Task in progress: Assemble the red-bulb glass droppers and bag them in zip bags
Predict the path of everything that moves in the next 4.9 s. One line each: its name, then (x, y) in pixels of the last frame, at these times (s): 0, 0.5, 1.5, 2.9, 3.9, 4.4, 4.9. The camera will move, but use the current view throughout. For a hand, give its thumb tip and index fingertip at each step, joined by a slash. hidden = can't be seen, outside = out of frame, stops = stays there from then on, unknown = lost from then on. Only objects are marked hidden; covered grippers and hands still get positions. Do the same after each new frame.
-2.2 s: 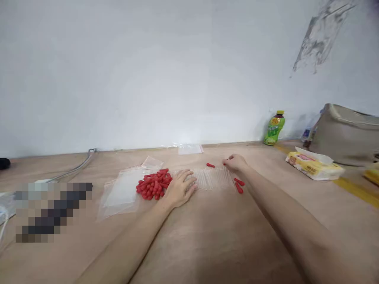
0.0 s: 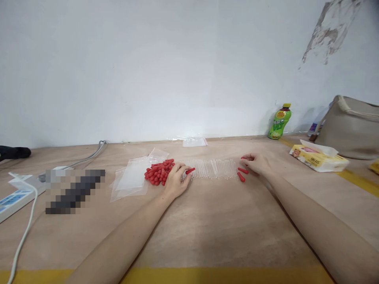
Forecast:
red rubber bulb: (190, 170) (191, 173) (192, 175) (194, 179) (195, 177) (195, 182) (195, 184)
red rubber bulb: (249, 159) (242, 160) (241, 164) stops
clear glass dropper tube: hidden hidden (208, 168) (205, 179) (205, 178) (205, 181) (204, 183)
left hand: (190, 173)/(192, 169) (192, 175)/(193, 172) (194, 177)/(194, 175) (197, 180)/(196, 180) (197, 179)/(199, 177) (197, 182)/(199, 183) (197, 183)/(198, 185)
right hand: (241, 161)/(242, 160) (234, 159)/(235, 161) (211, 166)/(214, 171) (209, 182)/(207, 180) (210, 180)/(205, 179) (208, 183)/(203, 183) (208, 183)/(205, 186)

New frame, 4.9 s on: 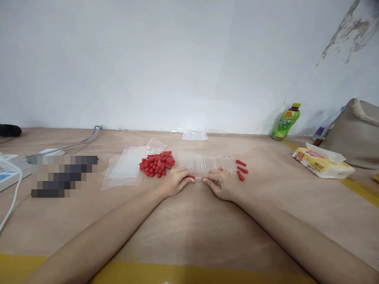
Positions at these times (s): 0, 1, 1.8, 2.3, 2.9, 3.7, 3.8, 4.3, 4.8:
red rubber bulb: (191, 179) (193, 177) (191, 175) (192, 177) (190, 180) (192, 179) (192, 179) (192, 177) (241, 148)
clear glass dropper tube: (201, 179) (201, 179) (201, 175) (201, 177) (200, 180) (201, 179) (201, 179) (201, 178) (245, 156)
left hand: (193, 178)/(194, 180) (193, 179)/(195, 181) (193, 178)/(193, 174) (195, 180)/(195, 180) (195, 181)/(194, 182) (196, 182)/(196, 182) (196, 182)/(196, 183) (195, 181)/(197, 179) (187, 174)/(187, 168)
right hand: (204, 179)/(201, 182) (205, 178)/(203, 181) (207, 177)/(205, 177) (206, 177)/(205, 181) (203, 177)/(208, 186) (204, 179)/(204, 184) (204, 180)/(204, 185) (202, 178)/(204, 184) (242, 155)/(245, 160)

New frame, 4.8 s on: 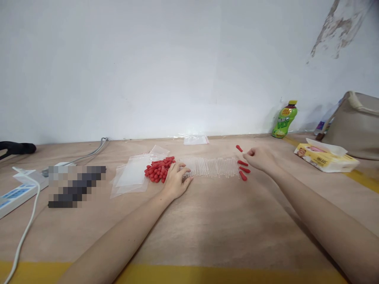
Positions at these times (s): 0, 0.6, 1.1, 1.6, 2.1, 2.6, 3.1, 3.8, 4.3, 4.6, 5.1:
red rubber bulb: (239, 148) (243, 158) stops
red rubber bulb: (243, 163) (243, 163) (241, 161) (242, 161) (240, 160) (224, 156) (214, 173) (210, 176) (209, 176) (210, 179) (211, 182)
clear glass dropper tube: (247, 156) (250, 165) hidden hidden hidden hidden (251, 171) stops
clear glass dropper tube: hidden hidden hidden hidden hidden hidden (182, 171) (195, 174) (199, 180) (200, 181) (201, 182)
left hand: (191, 177)/(191, 172) (191, 177)/(191, 172) (191, 177)/(191, 172) (205, 165)/(202, 164) (211, 163)/(205, 161) (183, 162)/(177, 162) (182, 163)/(178, 164) (193, 178)/(197, 177) (196, 182)/(201, 179) stops
right hand: (244, 155)/(247, 160) (245, 162)/(250, 166) (242, 163)/(245, 162) (243, 163)/(244, 167) (243, 162)/(245, 167) (226, 160)/(223, 152) (214, 179)/(208, 175) (211, 179)/(204, 178) (211, 180)/(204, 179) (209, 183)/(205, 182) (210, 184)/(205, 184)

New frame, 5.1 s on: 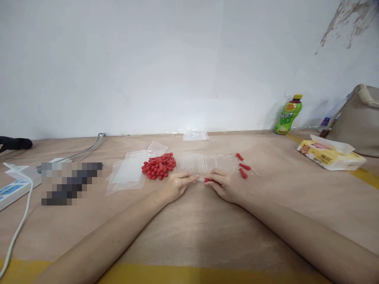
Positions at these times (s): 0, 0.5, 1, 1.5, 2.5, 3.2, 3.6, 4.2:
red rubber bulb: (208, 181) (200, 183) (211, 174) (210, 176) (211, 175) (211, 180) (210, 180) (253, 136)
clear glass dropper tube: (200, 180) (196, 177) (199, 174) (199, 176) (199, 176) (199, 181) (198, 180) (235, 149)
left hand: (192, 181)/(201, 177) (193, 180)/(198, 179) (192, 178)/(197, 174) (191, 178)/(198, 175) (194, 180)/(197, 175) (194, 183)/(197, 180) (196, 181)/(199, 180) (193, 177)/(196, 163)
right hand: (209, 182)/(203, 182) (203, 184)/(198, 184) (207, 176)/(204, 176) (207, 178)/(204, 178) (208, 178)/(206, 178) (208, 183)/(207, 183) (207, 182)/(205, 183) (244, 139)/(244, 133)

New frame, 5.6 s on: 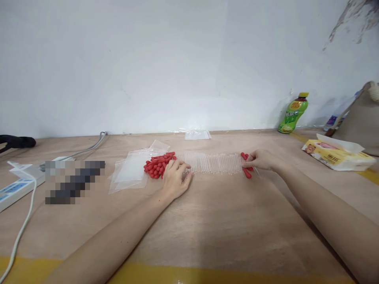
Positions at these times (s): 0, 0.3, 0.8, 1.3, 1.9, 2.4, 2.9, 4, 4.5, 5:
red rubber bulb: (249, 167) (249, 166) (209, 177) (210, 176) (210, 177) (210, 177) (211, 174) (210, 178) (210, 180) (214, 179)
clear glass dropper tube: hidden hidden hidden hidden hidden hidden (198, 171) (201, 177) stops
left hand: (192, 172)/(192, 168) (187, 171)/(186, 169) (182, 165)/(184, 163) (187, 156)/(180, 156) (184, 159)/(179, 158) (185, 159)/(181, 158) (189, 174)/(195, 172) (191, 179)/(200, 179) (191, 179)/(201, 178) (192, 181)/(194, 180)
right hand: (243, 164)/(251, 167) (244, 161)/(250, 166) (208, 177)/(208, 178) (207, 179)/(206, 177) (208, 179)/(207, 177) (207, 179)/(206, 176) (209, 175)/(205, 175) (209, 180)/(206, 182) (209, 181)/(206, 182) (211, 181)/(209, 182)

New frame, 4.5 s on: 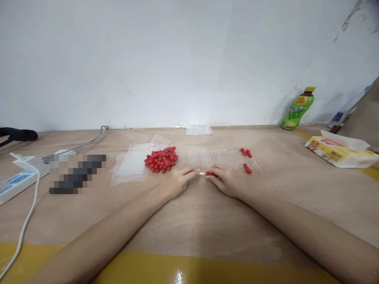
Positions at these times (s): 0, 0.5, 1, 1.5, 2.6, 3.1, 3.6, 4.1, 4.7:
red rubber bulb: (210, 174) (214, 173) (212, 176) (213, 167) (241, 156) (251, 152) stops
red rubber bulb: (248, 169) (248, 169) (248, 169) (248, 169) (248, 169) (248, 169) (249, 167) (233, 163) (210, 169)
clear glass dropper tube: (201, 174) (200, 174) (199, 176) (200, 170) hidden hidden hidden hidden (258, 162)
left hand: (190, 174)/(201, 173) (192, 175)/(194, 174) (192, 177)/(194, 176) (193, 175)/(195, 173) (193, 174)/(197, 169) (191, 170)/(191, 167) (193, 154)/(185, 155) (191, 153)/(186, 155) (193, 170)/(195, 170)
right hand: (209, 176)/(206, 177) (211, 176)/(209, 176) (209, 179)/(207, 179) (208, 171)/(205, 167) unknown

